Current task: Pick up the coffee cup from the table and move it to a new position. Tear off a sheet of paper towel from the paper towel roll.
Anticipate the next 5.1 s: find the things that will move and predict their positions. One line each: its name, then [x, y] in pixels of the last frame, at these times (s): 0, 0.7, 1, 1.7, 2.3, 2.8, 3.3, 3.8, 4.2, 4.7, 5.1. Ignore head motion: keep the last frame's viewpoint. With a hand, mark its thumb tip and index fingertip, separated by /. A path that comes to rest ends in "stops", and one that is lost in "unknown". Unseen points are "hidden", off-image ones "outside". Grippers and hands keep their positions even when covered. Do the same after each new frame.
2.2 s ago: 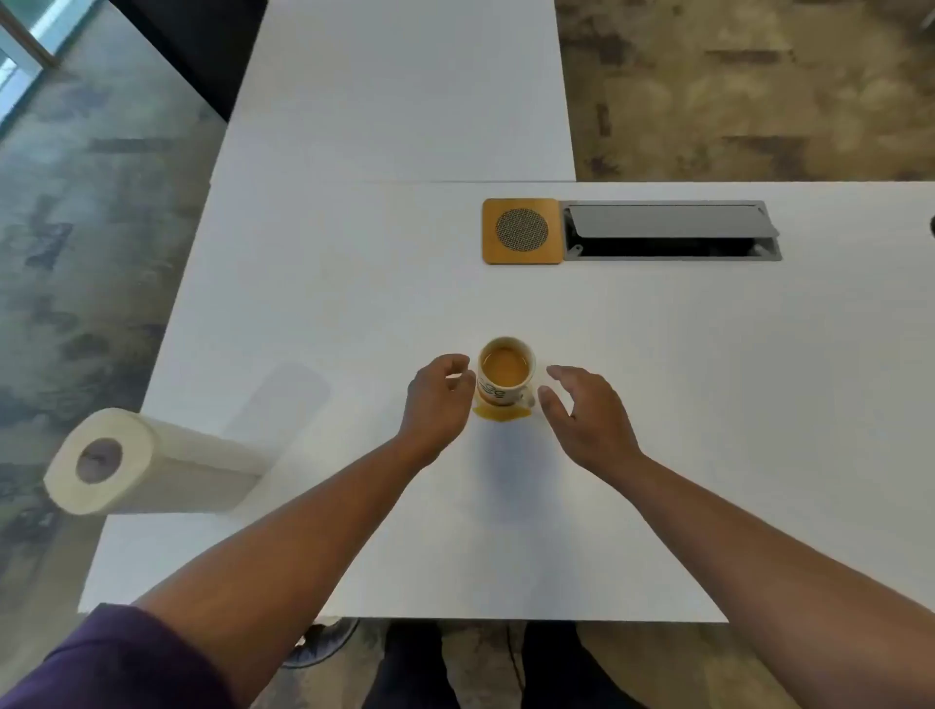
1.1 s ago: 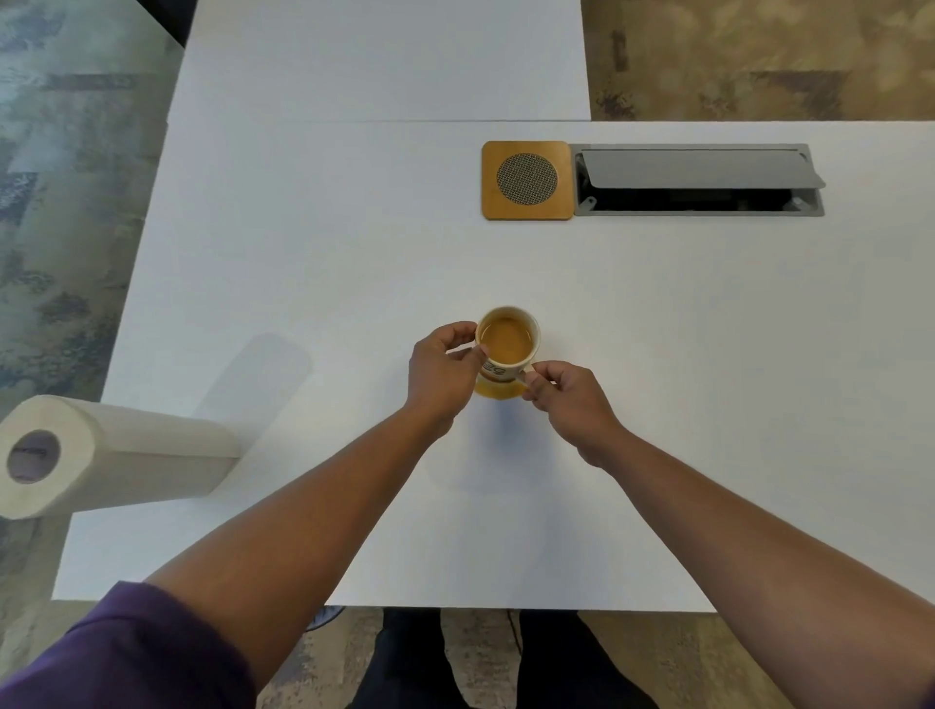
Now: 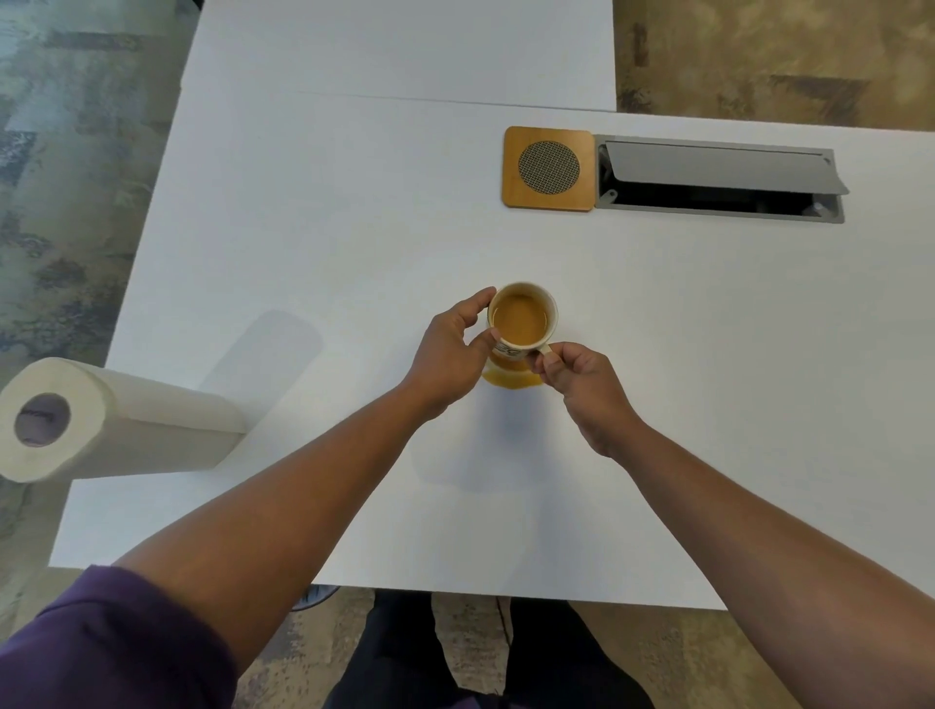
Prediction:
cream printed coffee mug: [522, 322] [519, 320] [504, 319] [358, 261] [303, 228] [309, 235] [324, 267] [325, 272] [325, 277] stops
left hand: [497, 331]/[491, 288] [493, 330]/[487, 285] [478, 329]/[466, 288] [353, 367]/[320, 328] [349, 364]/[305, 317] [349, 365]/[305, 316] [349, 366]/[305, 319] [346, 368]/[305, 321] [341, 371]/[305, 326] [301, 370]/[298, 340] [169, 388]/[186, 339]
right hand: [543, 356]/[528, 358] [540, 355]/[525, 357] [528, 352]/[514, 359] [385, 289]/[373, 302] [336, 255]/[319, 263] [341, 263]/[324, 271] [355, 298]/[339, 303] [351, 306]/[338, 307] [348, 320]/[342, 304] [356, 322]/[348, 317] [224, 377]/[221, 361]

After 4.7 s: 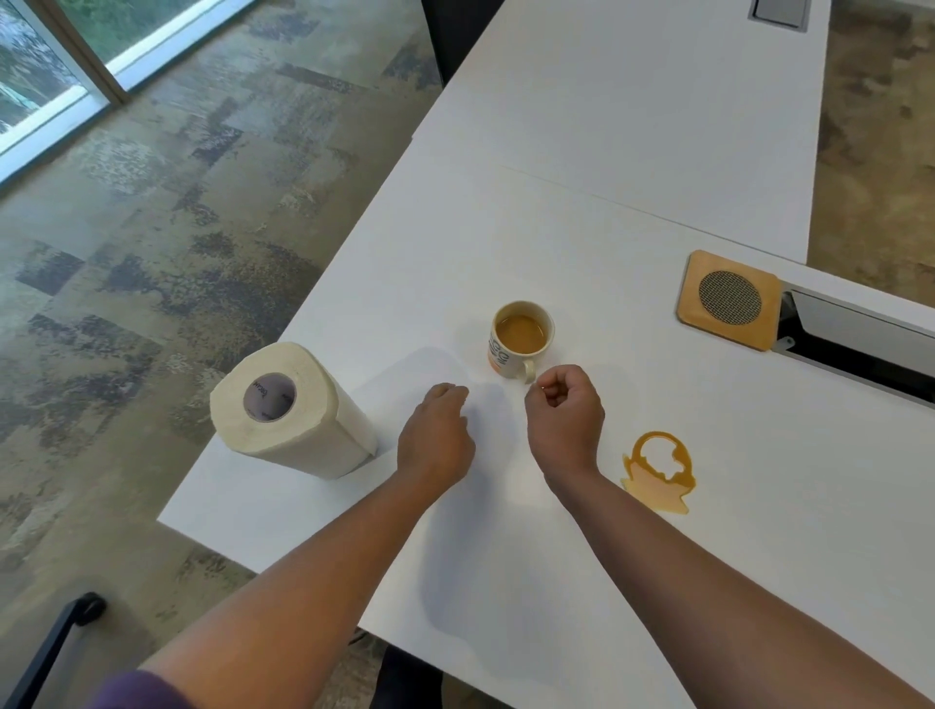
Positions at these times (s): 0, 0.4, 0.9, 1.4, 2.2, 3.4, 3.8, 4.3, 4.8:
white paper towel roll: [295, 414] [295, 414] [295, 414] [316, 416] [352, 439] [335, 435] [338, 436] [334, 442] [325, 473]
white paper towel sheet: hidden hidden hidden hidden [400, 427] [443, 466] [428, 489] [424, 484] [446, 472]
left hand: [456, 416]/[459, 385] [397, 409]/[431, 370] [306, 412]/[257, 344] [314, 457]/[275, 345] [370, 474]/[354, 382] [291, 479]/[336, 372] [350, 451]/[331, 362] [292, 496]/[345, 383] [281, 508]/[340, 397]
right hand: [536, 391]/[536, 386] [427, 410]/[428, 394] [328, 440]/[359, 373] [363, 408]/[352, 419] [414, 447]/[422, 399] [463, 442]/[457, 430] [407, 448]/[420, 421] [408, 416]/[406, 429] [423, 407]/[423, 435]

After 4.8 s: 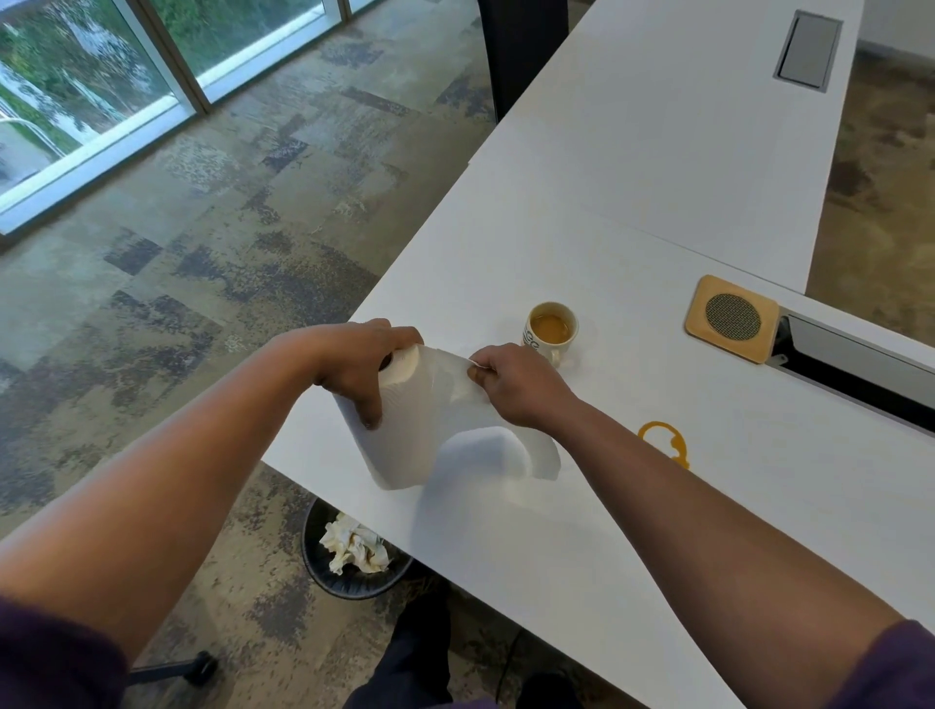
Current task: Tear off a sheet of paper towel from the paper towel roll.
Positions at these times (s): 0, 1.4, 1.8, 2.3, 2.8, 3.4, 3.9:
white paper towel roll: [393, 415] [379, 414] [387, 417] [385, 416] [380, 409] [378, 397] [379, 388]
white paper towel sheet: [489, 417] [499, 399] [514, 395] [511, 392] [510, 384] [524, 380] [528, 380]
left hand: [370, 427]/[413, 356] [350, 418]/[391, 343] [355, 420]/[394, 347] [350, 417]/[391, 346] [343, 408]/[384, 342] [338, 397]/[378, 333] [336, 390]/[374, 326]
right hand: [476, 367]/[475, 387] [545, 398]/[551, 387] [575, 356]/[568, 355] [537, 379]/[560, 353] [553, 371]/[548, 369] [567, 363]/[568, 368] [559, 409]/[552, 398]

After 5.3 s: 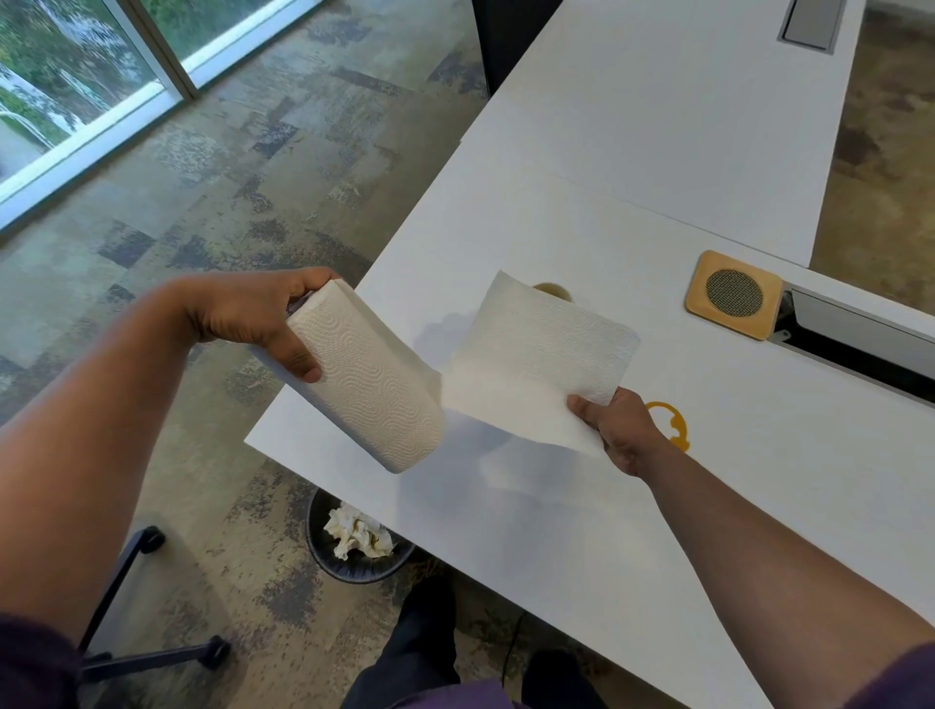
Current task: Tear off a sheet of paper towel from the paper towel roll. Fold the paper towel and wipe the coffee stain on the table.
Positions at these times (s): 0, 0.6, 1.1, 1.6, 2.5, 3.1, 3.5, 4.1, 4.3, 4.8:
white paper towel sheet: [539, 363] [550, 364] [562, 366] [567, 373] [586, 386] [654, 413] [678, 455] [714, 478] [710, 475] [726, 471]
left hand: [310, 379]/[348, 310] [311, 380]/[347, 308] [333, 384]/[351, 308] [362, 405]/[369, 328] [460, 366]/[437, 318] [570, 403]/[573, 384] [605, 425]/[602, 442] [654, 482]/[669, 476] [683, 471]/[694, 447] [716, 476]/[744, 461]
right hand: [568, 400]/[569, 390] [580, 398]/[584, 390] [596, 398]/[601, 388] [599, 406]/[603, 397] [621, 424]/[625, 410] [691, 452]/[683, 435] [714, 482]/[709, 470] [719, 531]/[723, 498] [719, 512]/[737, 483] [729, 481]/[736, 459]

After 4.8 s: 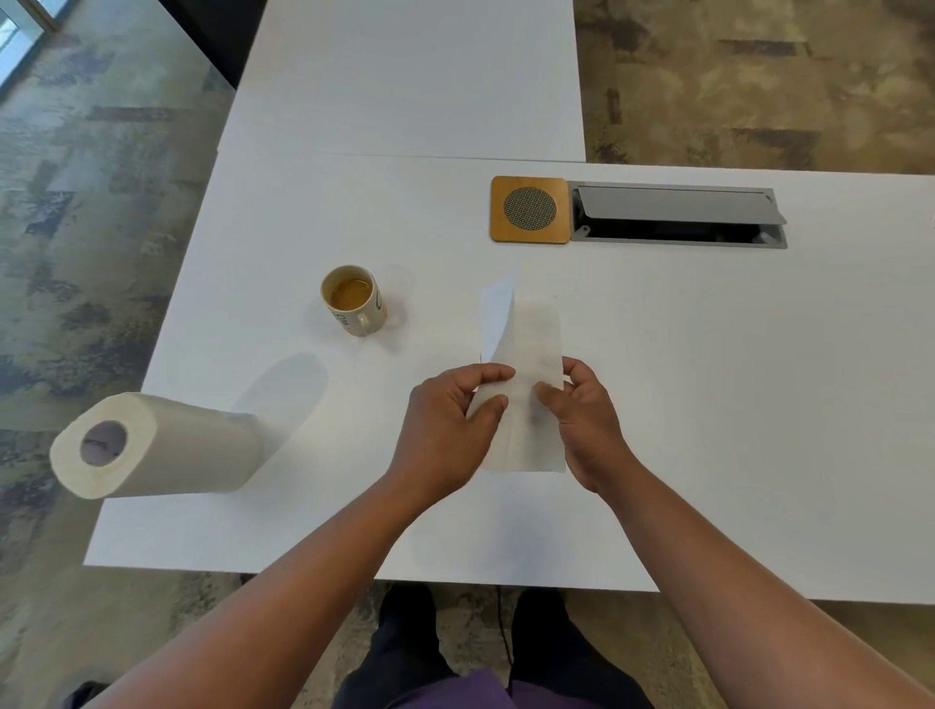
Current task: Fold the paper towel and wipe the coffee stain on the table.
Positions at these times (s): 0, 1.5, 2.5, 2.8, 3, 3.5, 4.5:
white paper towel sheet: [520, 383] [481, 385] [480, 386] [483, 384] [479, 403] [479, 383] [493, 398]
left hand: [500, 395]/[514, 371] [428, 389]/[427, 356] [428, 394]/[426, 352] [416, 376]/[419, 360] [401, 371]/[403, 374] [399, 366]/[385, 362] [378, 383]/[420, 380]
right hand: [538, 389]/[538, 366] [536, 367]/[527, 333] [534, 376]/[530, 335] [543, 363]/[533, 340] [549, 389]/[547, 388] [549, 355]/[541, 332] [552, 368]/[548, 351]

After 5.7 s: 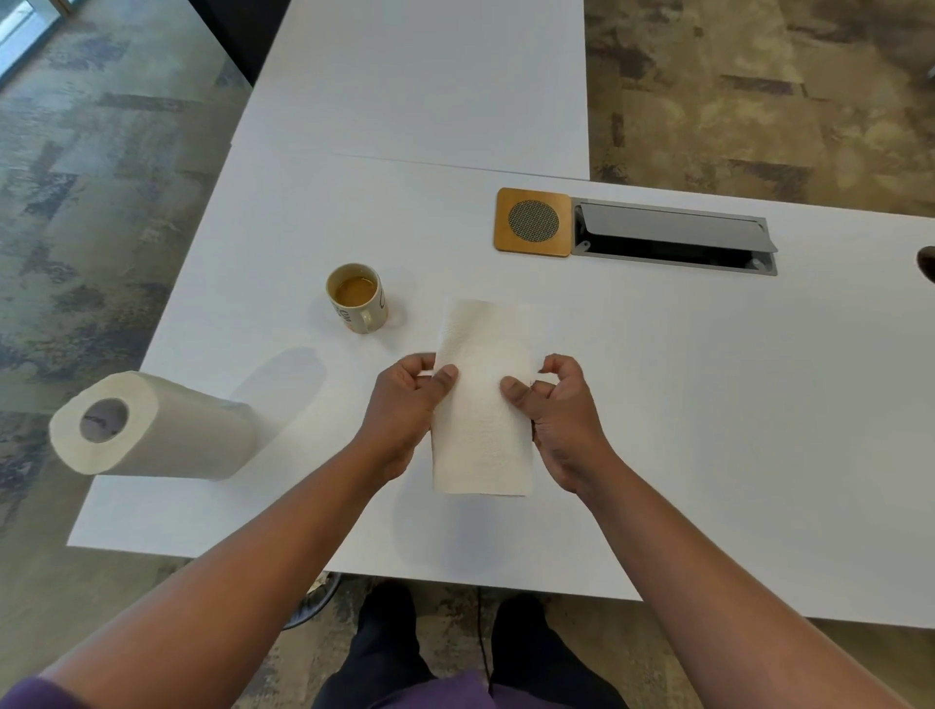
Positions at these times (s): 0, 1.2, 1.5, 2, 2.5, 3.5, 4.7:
white paper towel sheet: [485, 398] [487, 433] [494, 433] [504, 336] [497, 341] [503, 348] [503, 362]
left hand: [450, 366]/[446, 364] [486, 409]/[485, 409] [455, 404]/[465, 403] [459, 342]/[469, 334] [459, 361]/[478, 331] [478, 364]/[497, 341] [489, 372]/[488, 339]
right hand: [505, 381]/[530, 369] [499, 425]/[477, 433] [523, 419]/[496, 425] [570, 355]/[537, 329] [529, 364]/[511, 332] [529, 369]/[505, 343] [513, 380]/[519, 348]

